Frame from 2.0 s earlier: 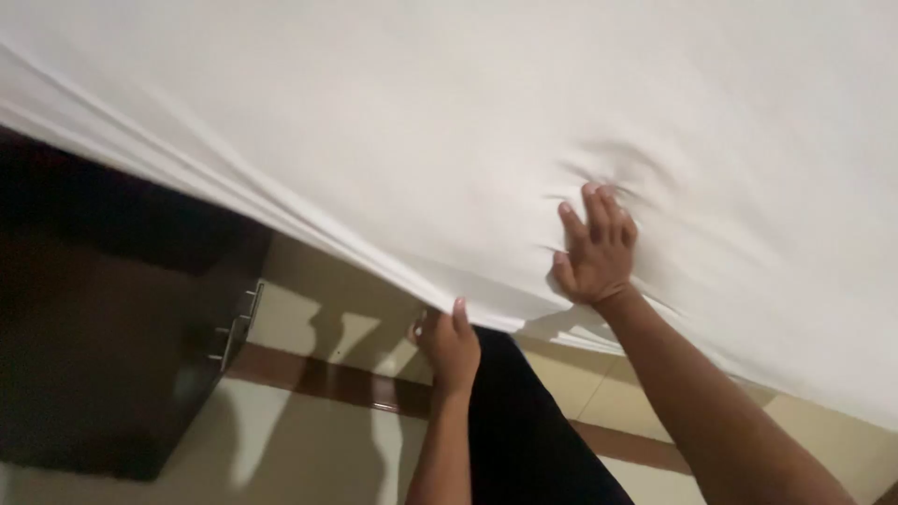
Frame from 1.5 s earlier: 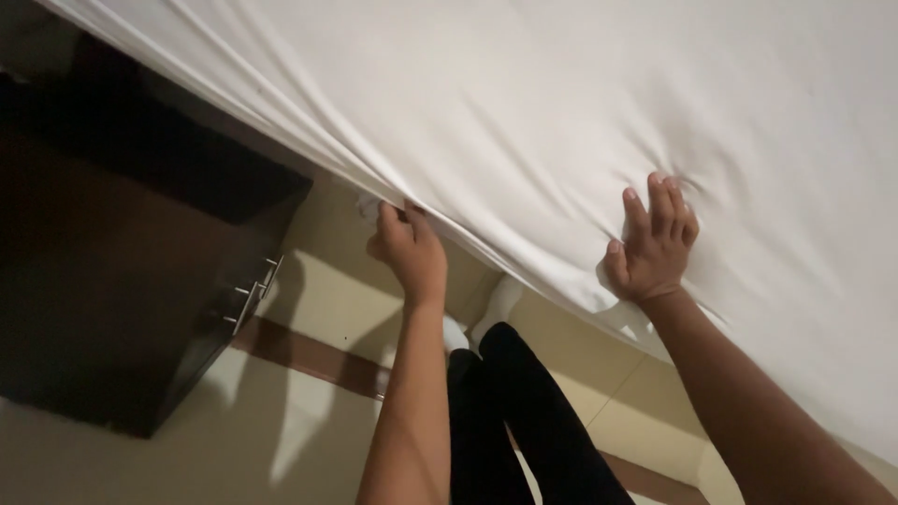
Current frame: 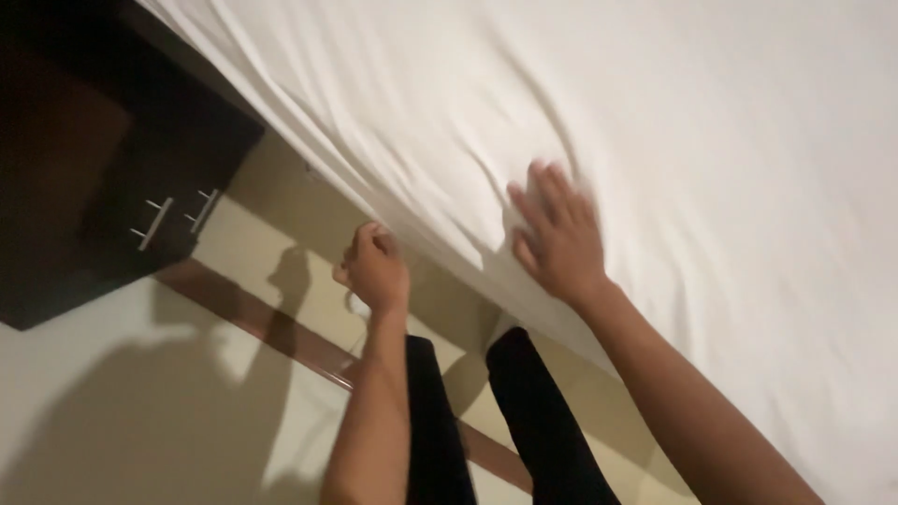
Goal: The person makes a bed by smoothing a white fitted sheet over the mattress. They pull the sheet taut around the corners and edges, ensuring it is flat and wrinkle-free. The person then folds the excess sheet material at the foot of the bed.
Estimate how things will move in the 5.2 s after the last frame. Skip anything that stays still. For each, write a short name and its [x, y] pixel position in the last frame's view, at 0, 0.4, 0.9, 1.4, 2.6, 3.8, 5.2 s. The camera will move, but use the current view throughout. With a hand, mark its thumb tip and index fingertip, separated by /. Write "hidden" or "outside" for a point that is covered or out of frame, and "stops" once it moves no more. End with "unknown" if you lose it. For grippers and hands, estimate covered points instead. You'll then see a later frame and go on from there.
white fitted sheet: [603, 161] [592, 165] [584, 178] [586, 186] [718, 255] [664, 229] [717, 288]
left hand: [389, 237]/[381, 240] [492, 282]/[492, 284] [475, 297]/[474, 314] [494, 318]/[492, 325] [587, 355]/[587, 361] [586, 389]/[579, 400] [639, 354]/[623, 354]
right hand: [520, 234]/[516, 187] [510, 293]/[502, 257] [551, 314]/[556, 273] [544, 342]/[538, 306] [657, 409]/[656, 366] [678, 401]/[681, 369] [649, 334]/[657, 299]

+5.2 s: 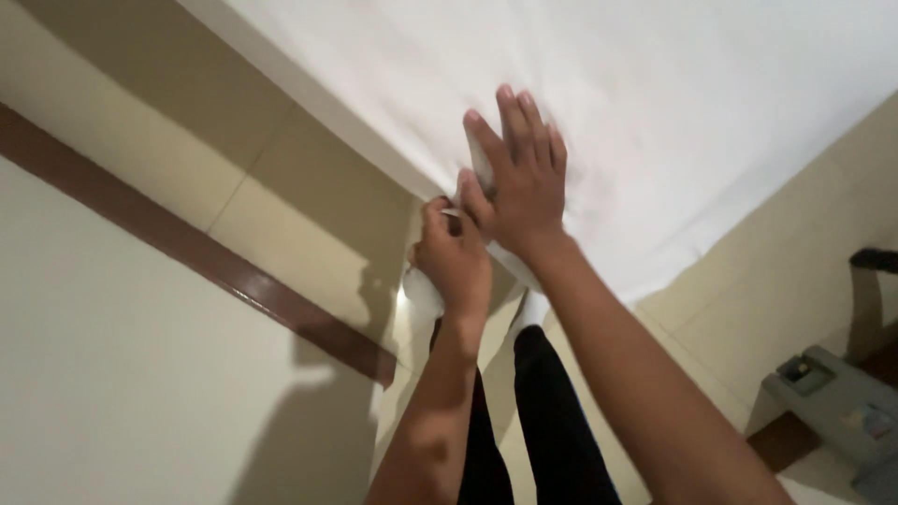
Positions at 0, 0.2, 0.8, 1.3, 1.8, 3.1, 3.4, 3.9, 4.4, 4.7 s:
white fitted sheet: [575, 98] [537, 97] [558, 95] [562, 20] outside stops
left hand: [467, 205]/[455, 209] [537, 253]/[516, 259] [594, 307]/[581, 307] [608, 310]/[607, 300] [749, 399]/[775, 364] outside outside unknown
right hand: [472, 173]/[480, 117] [555, 202]/[547, 158] [600, 316]/[625, 294] [598, 344]/[597, 340] [718, 372]/[734, 337] outside outside outside unknown

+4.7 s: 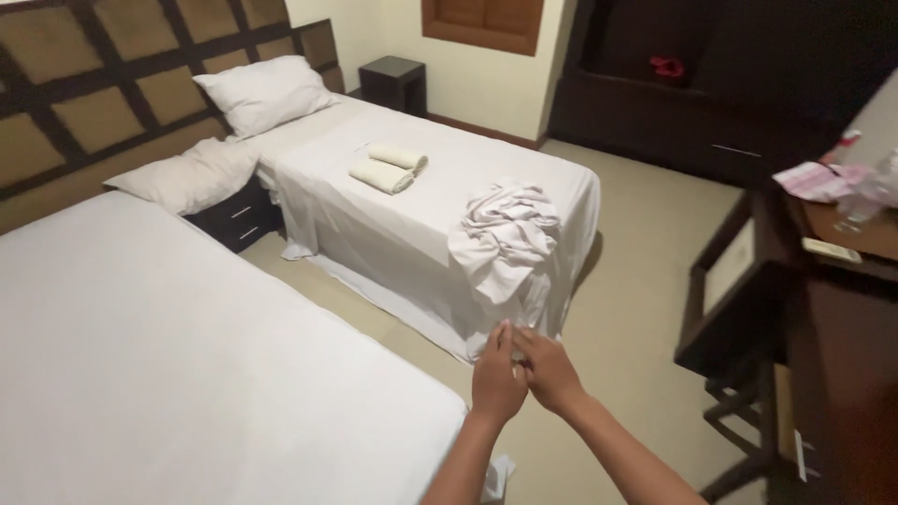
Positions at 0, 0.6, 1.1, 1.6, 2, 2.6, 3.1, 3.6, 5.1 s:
white fitted sheet: [182, 372] [182, 372] [182, 372] [182, 372] [367, 327] [353, 347] [350, 345] [354, 344] [343, 333]
left hand: [519, 365]/[509, 325] [485, 296]/[460, 278] [482, 308]/[457, 304] [420, 275]/[398, 273] [424, 282]/[404, 276] [429, 289]/[409, 284] [422, 284]/[403, 280] [411, 278]/[391, 272] [378, 327]/[359, 323]
right hand: [523, 361]/[510, 327] [485, 294]/[464, 278] [484, 279]/[469, 272] [460, 268]/[450, 264] [417, 260]/[409, 258] [401, 270]/[398, 271] [413, 271]/[408, 272] [450, 290]/[441, 284] [411, 291]/[398, 281]

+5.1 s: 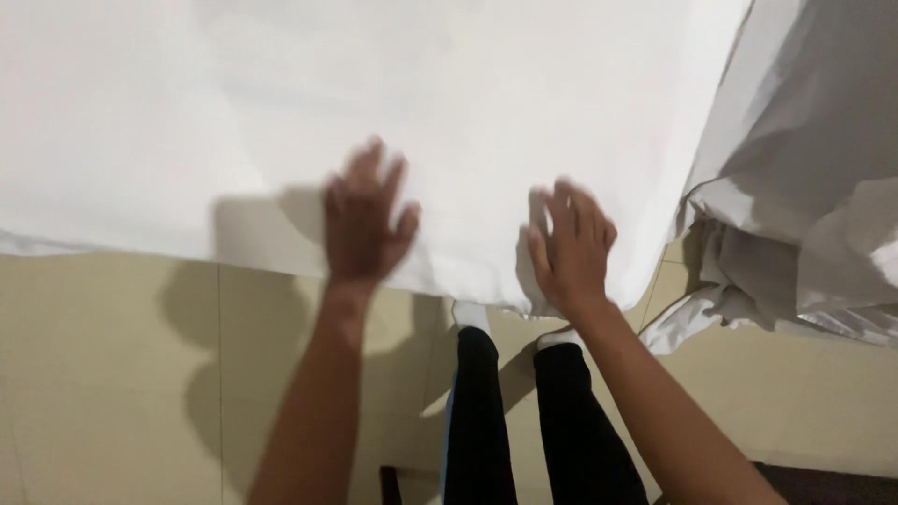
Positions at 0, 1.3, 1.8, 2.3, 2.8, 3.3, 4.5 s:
white fitted sheet: [365, 133] [348, 70] [356, 62] [345, 69] [361, 91] [399, 111] [382, 119]
left hand: [413, 205]/[397, 161] [407, 186]/[393, 134] [414, 207]/[394, 162] [417, 191]/[393, 144] [414, 174]/[387, 124] [397, 107]/[370, 42] [516, 233]/[531, 153]
right hand: [531, 233]/[546, 192] [539, 208]/[557, 164] [544, 217]/[559, 172] [549, 190]/[561, 145] [551, 164]/[560, 114] [565, 138]/[590, 91] [590, 256]/[593, 266]

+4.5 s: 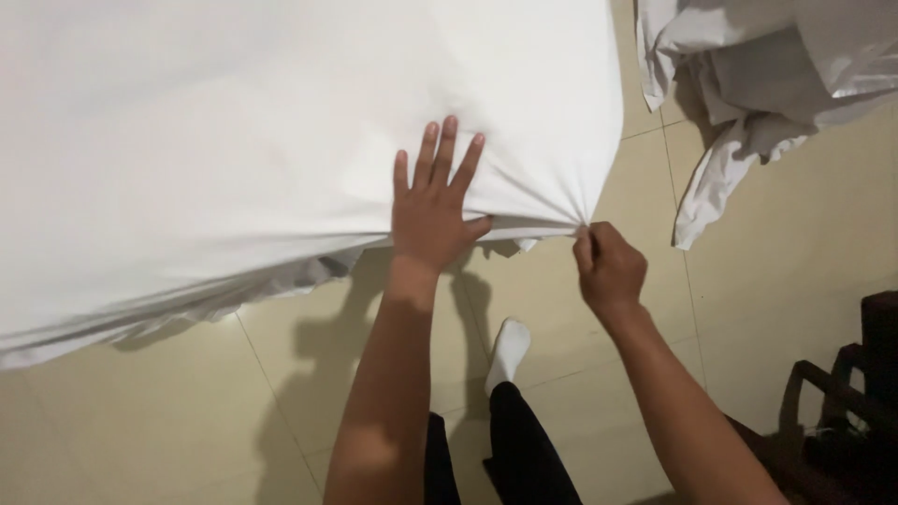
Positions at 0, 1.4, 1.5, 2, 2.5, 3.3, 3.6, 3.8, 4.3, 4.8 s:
white fitted sheet: [309, 140] [223, 151] [229, 154] [241, 138] [233, 178] [178, 207] [164, 227] [160, 238] [192, 246] outside
left hand: [489, 225]/[480, 137] [266, 268]/[229, 227] [281, 283]/[244, 243] [318, 308]/[278, 276] [305, 305]/[269, 273] [231, 373]/[227, 337] [209, 388]/[168, 351] [188, 386]/[144, 357] [176, 384]/[178, 383] [130, 452]/[103, 419]
right hand: [578, 229]/[584, 238] [372, 217]/[372, 164] [379, 232]/[376, 180] [402, 258]/[398, 212] [407, 247]/[402, 199] [286, 335]/[293, 298] [274, 370]/[264, 338] [269, 371]/[256, 343] [273, 373]/[256, 341] [223, 469]/[223, 412]

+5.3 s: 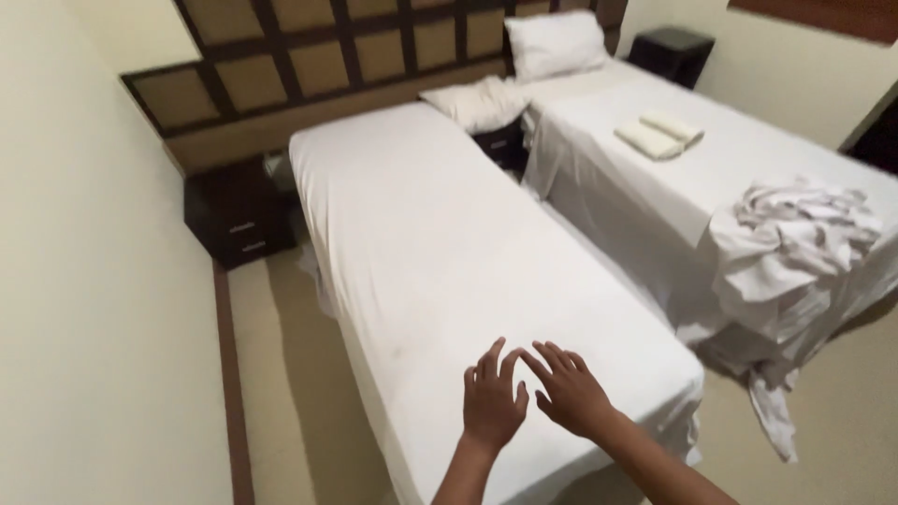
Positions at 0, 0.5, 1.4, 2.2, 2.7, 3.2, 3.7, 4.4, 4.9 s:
left hand: [521, 387]/[516, 352] [452, 321]/[444, 274] [422, 355]/[403, 303] [795, 405]/[831, 349] outside outside outside outside [808, 102]/[793, 75]
right hand: [537, 396]/[526, 351] [475, 314]/[452, 271] [435, 356]/[414, 306] [815, 402]/[822, 357] outside outside outside outside [813, 104]/[798, 78]

